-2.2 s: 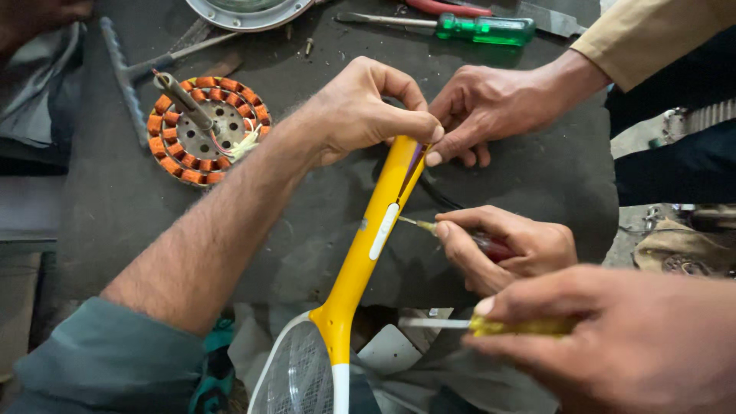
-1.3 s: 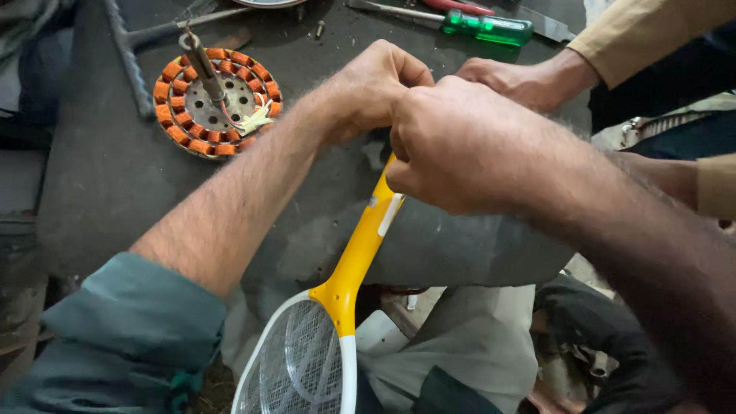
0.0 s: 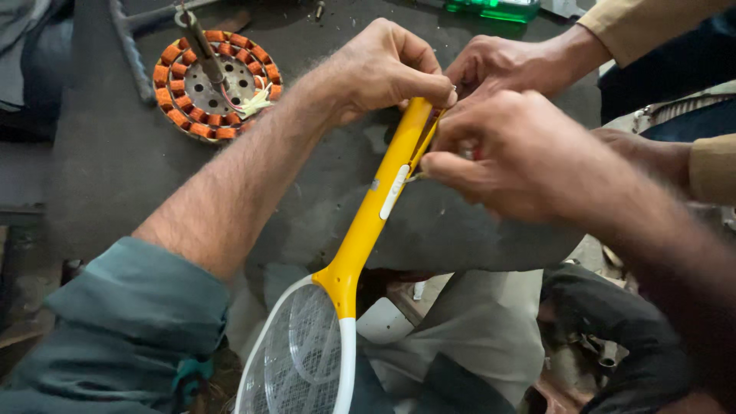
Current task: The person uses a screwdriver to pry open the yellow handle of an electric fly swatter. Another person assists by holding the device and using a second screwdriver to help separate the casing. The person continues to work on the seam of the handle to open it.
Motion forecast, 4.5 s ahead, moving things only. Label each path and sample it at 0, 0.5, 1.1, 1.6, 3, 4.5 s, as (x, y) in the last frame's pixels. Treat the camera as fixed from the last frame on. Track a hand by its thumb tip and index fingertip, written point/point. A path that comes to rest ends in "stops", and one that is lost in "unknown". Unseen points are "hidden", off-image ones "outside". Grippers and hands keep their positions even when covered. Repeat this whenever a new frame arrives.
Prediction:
yellow and white electric fly swatter: (344, 271) (347, 276) (352, 269) (351, 270) (388, 220) (310, 232)
clear tester screwdriver with red cap: (449, 161) (441, 207) (433, 255) (423, 249) (419, 219) (460, 111)
left hand: (445, 95)/(436, 99) (437, 82)/(438, 88) (451, 92)/(442, 97) (448, 93)/(439, 97) (465, 111)/(452, 113) (402, 47)/(388, 44)
right hand: (437, 164)/(455, 177) (417, 165)/(425, 152) (431, 250)/(423, 236) (441, 243)/(420, 245) (456, 143)/(451, 140) (434, 109)/(443, 97)

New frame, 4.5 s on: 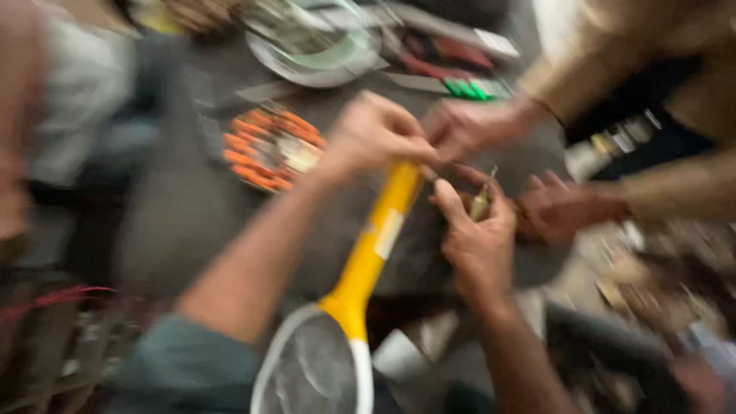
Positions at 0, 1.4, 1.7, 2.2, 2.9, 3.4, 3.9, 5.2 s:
yellow and white electric fly swatter: (348, 299) (399, 319) (392, 317) (383, 309) (388, 324) (390, 319) (408, 315) (448, 296)
clear tester screwdriver with red cap: (481, 205) hidden (494, 308) (427, 296) (422, 293) (426, 291) (444, 275) (520, 199)
left hand: (433, 155)/(421, 151) (477, 182)/(467, 180) (478, 183)/(466, 183) (485, 178)/(467, 160) (489, 189)/(478, 152) (502, 165)/(498, 141) (460, 168)/(457, 143) (484, 143)/(473, 116)
right hand: (458, 203)/(466, 192) (472, 334)/(476, 333) (474, 308)/(472, 311) (387, 287)/(410, 265) (408, 299)/(394, 284) (409, 294)/(397, 282) (432, 282)/(407, 250) (498, 199)/(495, 178)

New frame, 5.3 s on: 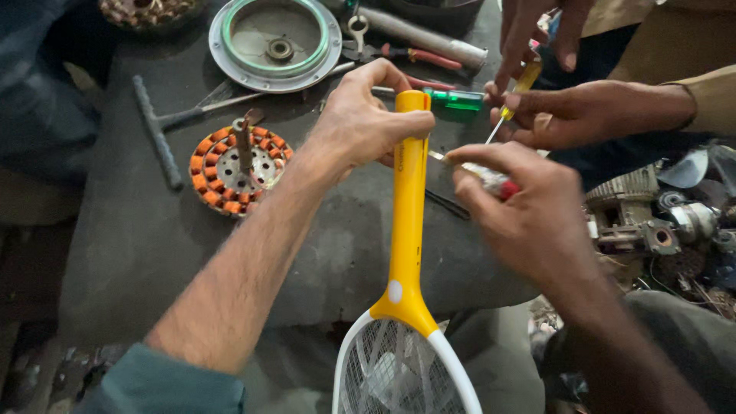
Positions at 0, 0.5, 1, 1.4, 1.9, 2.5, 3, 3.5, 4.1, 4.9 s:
yellow and white electric fly swatter: (404, 294) (397, 302) (389, 310) (389, 313) (393, 310) (392, 313) (389, 314) (380, 320) (365, 317) (366, 322)
clear tester screwdriver with red cap: (481, 176) (474, 171) (464, 204) (464, 222) (457, 277) (477, 222) (467, 208) (451, 215) (459, 241) (462, 266)
left hand: (429, 122)/(410, 97) (427, 139)/(403, 116) (422, 148)/(401, 125) (429, 153)/(407, 129) (427, 151)/(407, 123) (429, 147)/(406, 120) (428, 156)/(406, 132) (424, 161)/(403, 134) (423, 164)/(412, 144) (433, 171)/(414, 154)
right hand: (454, 177)/(449, 153) (452, 182)/(443, 167) (449, 215)/(440, 198) (448, 234)/(439, 205) (434, 284)/(429, 250) (449, 230)/(441, 208) (446, 234)/(446, 220) (429, 237)/(425, 214) (444, 254)/(435, 227) (441, 265)/(436, 239)

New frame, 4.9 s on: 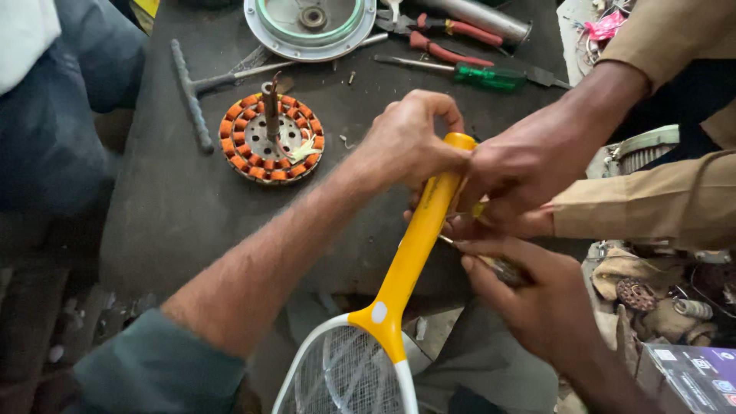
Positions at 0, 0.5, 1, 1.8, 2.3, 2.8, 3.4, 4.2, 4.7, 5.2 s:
yellow and white electric fly swatter: (385, 312) (399, 301) (401, 302) (394, 298) (397, 294) (401, 300) (394, 299) (381, 299) (382, 298) (382, 293)
clear tester screwdriver with red cap: (492, 265) (491, 242) (502, 238) (479, 280) (499, 258) (514, 251) (494, 240) (474, 249) (474, 240) (473, 230)
left hand: (468, 162)/(448, 142) (489, 144)/(459, 90) (492, 148)/(469, 92) (468, 144)/(457, 123) (474, 145)/(460, 125) (475, 143)/(456, 118) (466, 147)/(448, 125) (464, 149)/(456, 132) (458, 149)/(449, 134) (457, 149)/(446, 129)
right hand: (469, 262)/(466, 235) (483, 239)/(495, 215) (477, 238)/(483, 210) (466, 279)/(465, 260) (475, 262)/(476, 239) (486, 250)/(489, 225) (465, 242)/(462, 220) (459, 248)/(451, 234) (440, 231)/(439, 221) (447, 242)/(445, 227)

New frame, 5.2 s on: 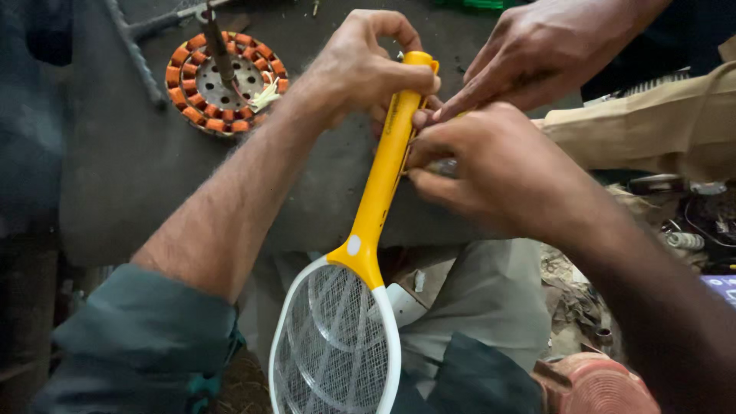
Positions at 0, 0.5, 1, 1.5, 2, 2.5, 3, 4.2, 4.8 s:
yellow and white electric fly swatter: (361, 246) (359, 242) (366, 244) (364, 246) (363, 246) (371, 246) stops
clear tester screwdriver with red cap: (442, 168) (430, 185) (380, 208) (448, 215) (450, 215) (434, 208) (414, 204) (444, 269) (434, 283)
left hand: (425, 81)/(413, 61) (430, 79)/(415, 60) (431, 78)/(419, 55) (431, 76)/(421, 55) (436, 78)/(425, 58) (431, 73)/(419, 55) (420, 75)/(412, 49) (434, 67)/(422, 78) (433, 66)/(415, 50)
right hand: (414, 184)/(412, 168) (400, 201)/(395, 182) (392, 196)/(399, 181) (426, 222)/(425, 203) (426, 216)/(427, 201) (408, 212)/(415, 197) (412, 223)/(419, 211) (412, 271)/(411, 250) (423, 280)/(419, 267)

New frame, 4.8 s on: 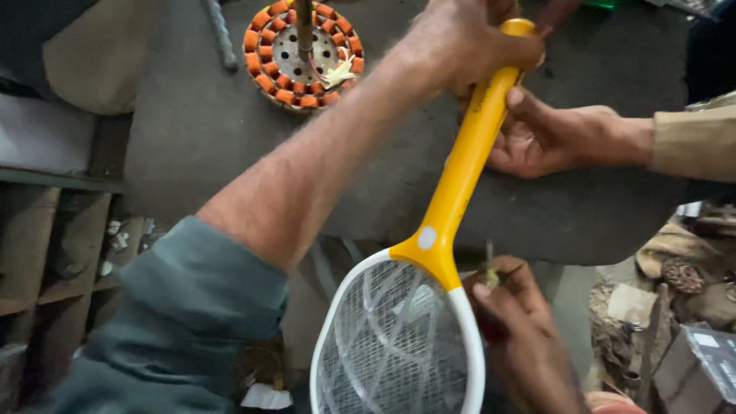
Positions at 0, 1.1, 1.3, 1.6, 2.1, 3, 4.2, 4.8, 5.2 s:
yellow and white electric fly swatter: (432, 239) (512, 193) (520, 184) (539, 147) (643, 60) (613, 99) (581, 167) (570, 174) (611, 166)
clear tester screwdriver with red cap: (491, 287) (578, 252) (581, 244) (616, 208) outside (713, 185) outside outside outside
left hand: (531, 50)/(510, 34) outside unknown
right hand: (480, 283)/(475, 268) (556, 249)/(543, 248) (556, 241)/(545, 238) (591, 213)/(576, 214) outside/(700, 160) outside/(727, 170) outside outside outside

